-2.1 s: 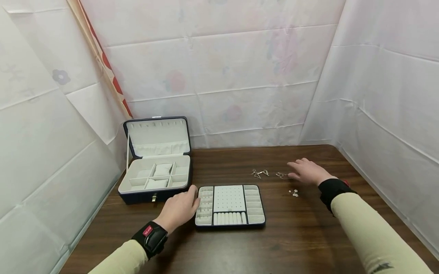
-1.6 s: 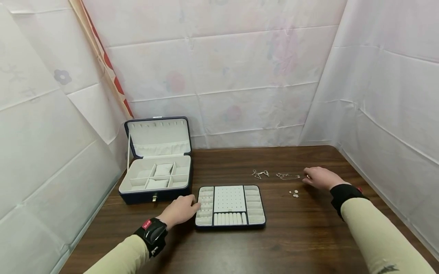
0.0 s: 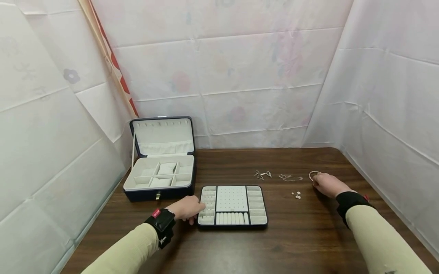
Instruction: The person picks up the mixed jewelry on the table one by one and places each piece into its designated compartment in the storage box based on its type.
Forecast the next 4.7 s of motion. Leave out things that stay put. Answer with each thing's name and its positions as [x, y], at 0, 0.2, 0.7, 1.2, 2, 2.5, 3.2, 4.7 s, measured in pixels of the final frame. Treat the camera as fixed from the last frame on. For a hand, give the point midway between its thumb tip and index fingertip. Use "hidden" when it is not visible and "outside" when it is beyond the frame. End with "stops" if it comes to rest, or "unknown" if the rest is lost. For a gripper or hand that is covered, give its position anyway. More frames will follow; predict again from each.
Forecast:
small gold ring: hidden hidden hidden hidden hidden hidden [267, 175] [249, 184]
right hand: [311, 187] [310, 187] [311, 187] [311, 187] [295, 182] [283, 178] [264, 177] [246, 188]

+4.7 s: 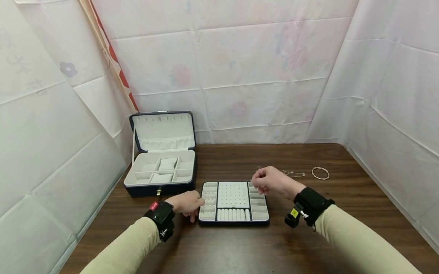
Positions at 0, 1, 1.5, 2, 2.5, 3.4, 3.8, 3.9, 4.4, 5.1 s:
small gold ring: [251, 180] [250, 181] [249, 182] [246, 190] [246, 194] [245, 204] stops
right hand: [248, 185] [246, 184] [245, 187] [243, 193] [242, 198] [242, 207] stops

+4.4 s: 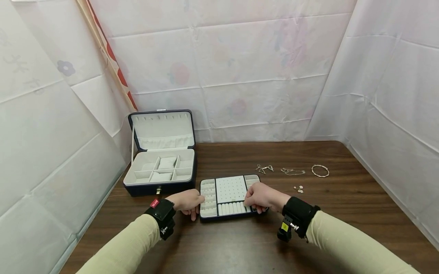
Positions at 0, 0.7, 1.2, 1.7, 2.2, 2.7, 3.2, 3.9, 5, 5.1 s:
right hand: [243, 206] [241, 208] [241, 208] [241, 209] [240, 206] [243, 197] [249, 176] [266, 164] [281, 172] [282, 175]

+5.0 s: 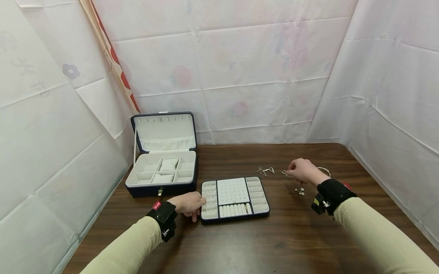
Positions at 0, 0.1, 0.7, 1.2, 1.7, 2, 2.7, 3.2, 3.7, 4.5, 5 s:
small white earring: [302, 190] [302, 190] hidden hidden hidden hidden hidden hidden [285, 184] [275, 175] [271, 173]
right hand: [283, 174] [283, 177] [289, 190] [290, 190] [290, 188] [290, 190] [289, 189] [287, 187] [282, 181] [273, 173] [270, 169]

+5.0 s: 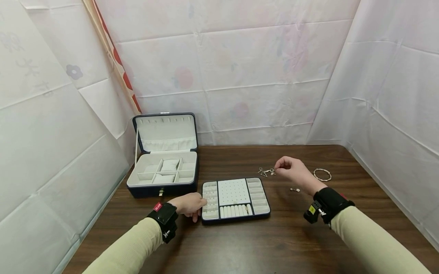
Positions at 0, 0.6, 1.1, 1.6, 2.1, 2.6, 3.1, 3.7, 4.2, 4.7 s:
small white earring: [272, 174] [272, 174] [270, 175] [267, 177] [264, 181] [263, 185] [259, 190] [252, 197] [248, 197] [247, 196]
right hand: [271, 170] [267, 168] [263, 168] [261, 171] [258, 175] [256, 179] [251, 186] [245, 195] [243, 197] [242, 196]

